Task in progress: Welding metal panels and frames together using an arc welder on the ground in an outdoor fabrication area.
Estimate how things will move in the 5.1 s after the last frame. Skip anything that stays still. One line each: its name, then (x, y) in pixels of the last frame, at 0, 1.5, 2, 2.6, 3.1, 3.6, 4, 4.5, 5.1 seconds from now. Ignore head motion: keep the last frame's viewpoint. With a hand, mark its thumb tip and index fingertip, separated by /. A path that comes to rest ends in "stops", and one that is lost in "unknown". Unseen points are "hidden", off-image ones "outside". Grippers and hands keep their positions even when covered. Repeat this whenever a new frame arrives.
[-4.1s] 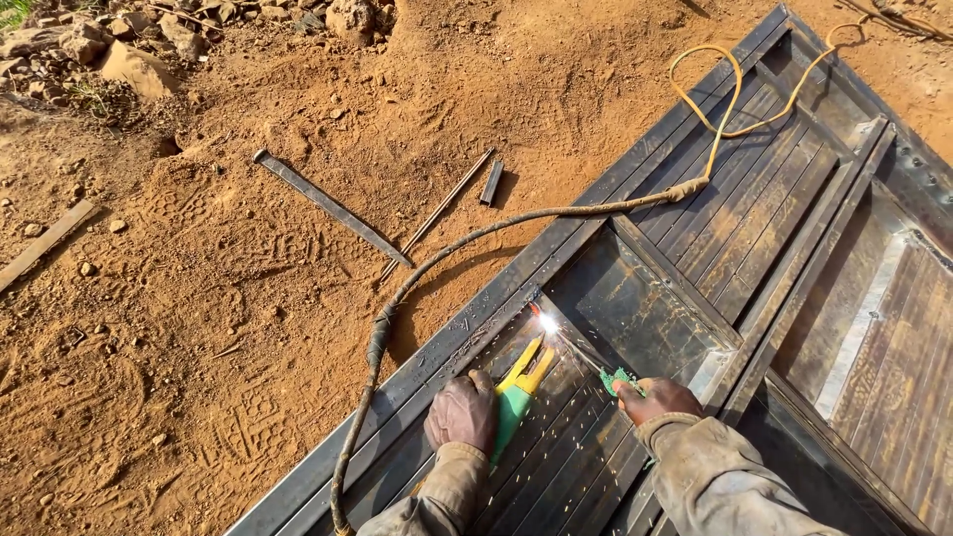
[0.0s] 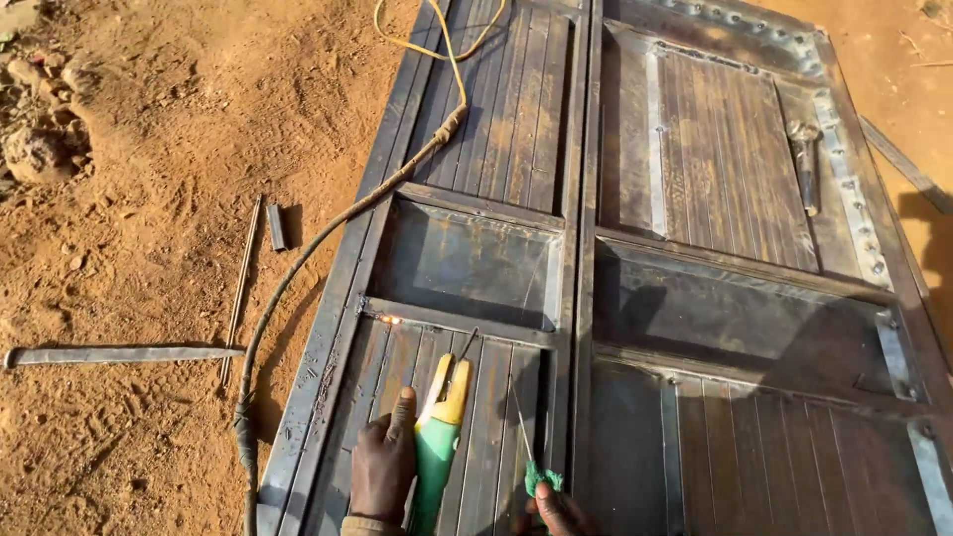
yellow and green electrode holder: (438, 432) (558, 417) (562, 415) (557, 412) (559, 409) (562, 406) (559, 407) (561, 402) (562, 399)
left hand: (409, 390)/(396, 453) (555, 407)/(536, 431) (556, 412)/(537, 430) (554, 404)/(535, 416) (553, 404)/(532, 423) (558, 404)/(534, 419) stops
right hand: (542, 488)/(526, 513) (546, 473)/(523, 483) (552, 470)/(525, 481) (548, 468)/(525, 476) (550, 464)/(527, 475) (555, 458)/(530, 467) (549, 464)/(529, 473) stops

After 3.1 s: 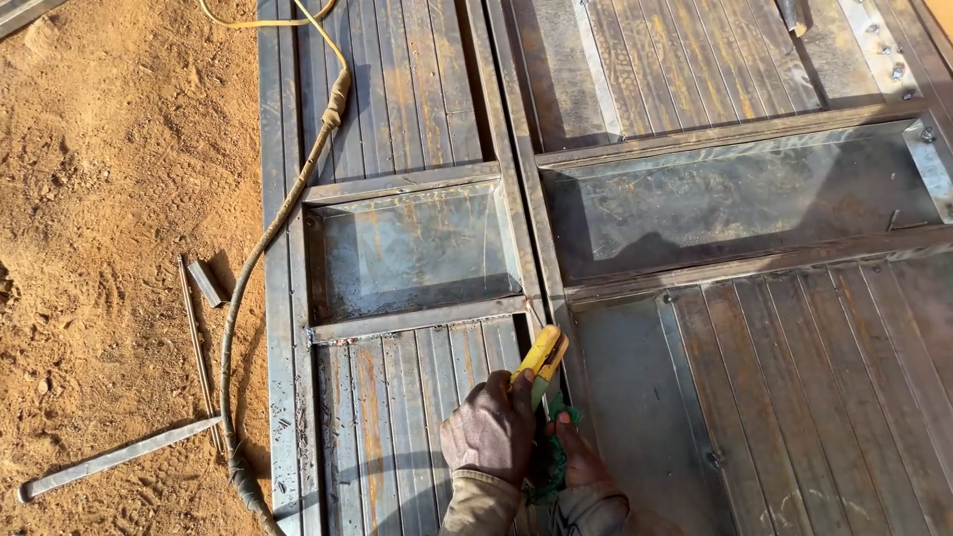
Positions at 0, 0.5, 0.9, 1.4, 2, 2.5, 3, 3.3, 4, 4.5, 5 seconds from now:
yellow and green electrode holder: (536, 375) (537, 372) (536, 373) (537, 367) (537, 364) (536, 361) (536, 380) (536, 378) (560, 358) stops
thin metal rod with green wrapped grip: (552, 415) (554, 414) (556, 416) (555, 407) (557, 410) (557, 406) (558, 420) (558, 414) (584, 394) stops
left hand: (527, 374)/(514, 397) (530, 374)/(515, 393) (528, 373)/(514, 390) (526, 367)/(514, 388) (526, 367)/(513, 387) (527, 363)/(509, 393) (528, 381)/(514, 402) (528, 379)/(513, 400) (534, 350)/(528, 377) stops
right hand: (564, 413)/(546, 428) (565, 408)/(545, 422) (563, 413)/(546, 426) (564, 408)/(546, 420) (564, 405)/(546, 419) (565, 402)/(547, 415) (565, 416)/(548, 429) (563, 413)/(547, 430) (589, 400)/(568, 409) (586, 396)/(567, 403) (583, 400)/(578, 406)

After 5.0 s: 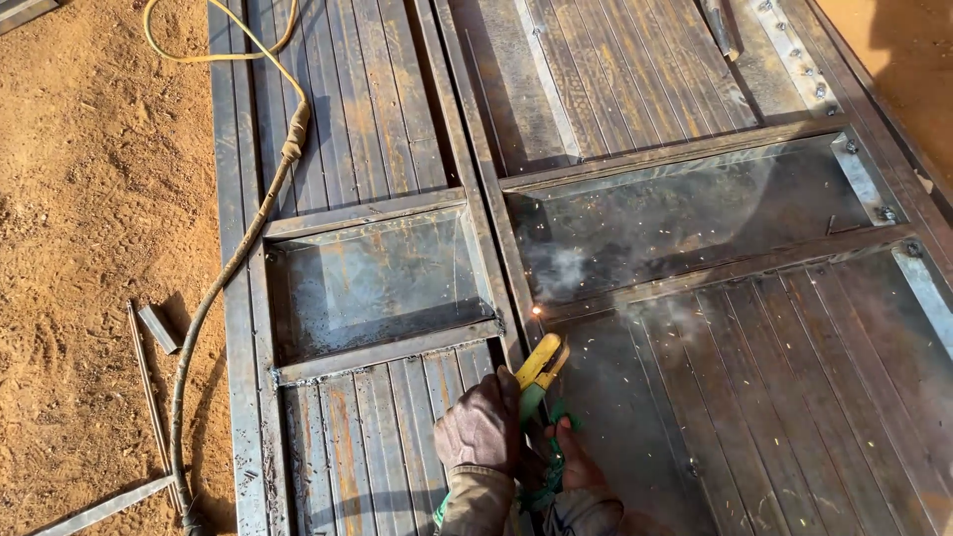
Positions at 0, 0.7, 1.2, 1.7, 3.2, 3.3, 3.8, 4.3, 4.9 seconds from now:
right hand: (563, 419)/(558, 425) (566, 416)/(547, 431) (564, 422)/(548, 432) (556, 453)/(560, 424) (564, 419)/(544, 433) stops

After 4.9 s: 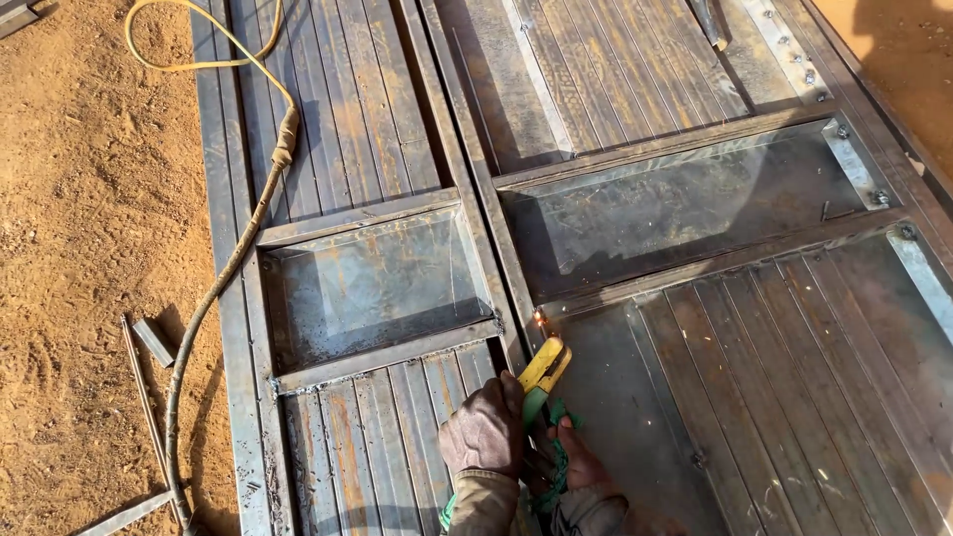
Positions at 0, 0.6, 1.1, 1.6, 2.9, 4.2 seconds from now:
yellow and green electrode holder: (538, 383) (535, 366) (534, 376) (431, 485) (477, 440) (461, 394)
thin metal rod with green wrapped grip: (557, 414) (560, 399) (574, 400) (486, 470) (447, 359) (466, 340)
left hand: (509, 378)/(506, 408) (510, 358)/(506, 390) (514, 364)/(511, 394) (415, 485)/(423, 484) (470, 452)/(466, 441) (444, 420)/(460, 427)
right hand: (563, 419)/(554, 429) (567, 405)/(547, 419) (578, 399)/(565, 414) (495, 473)/(486, 500) (460, 363)/(476, 348) (471, 340)/(506, 337)

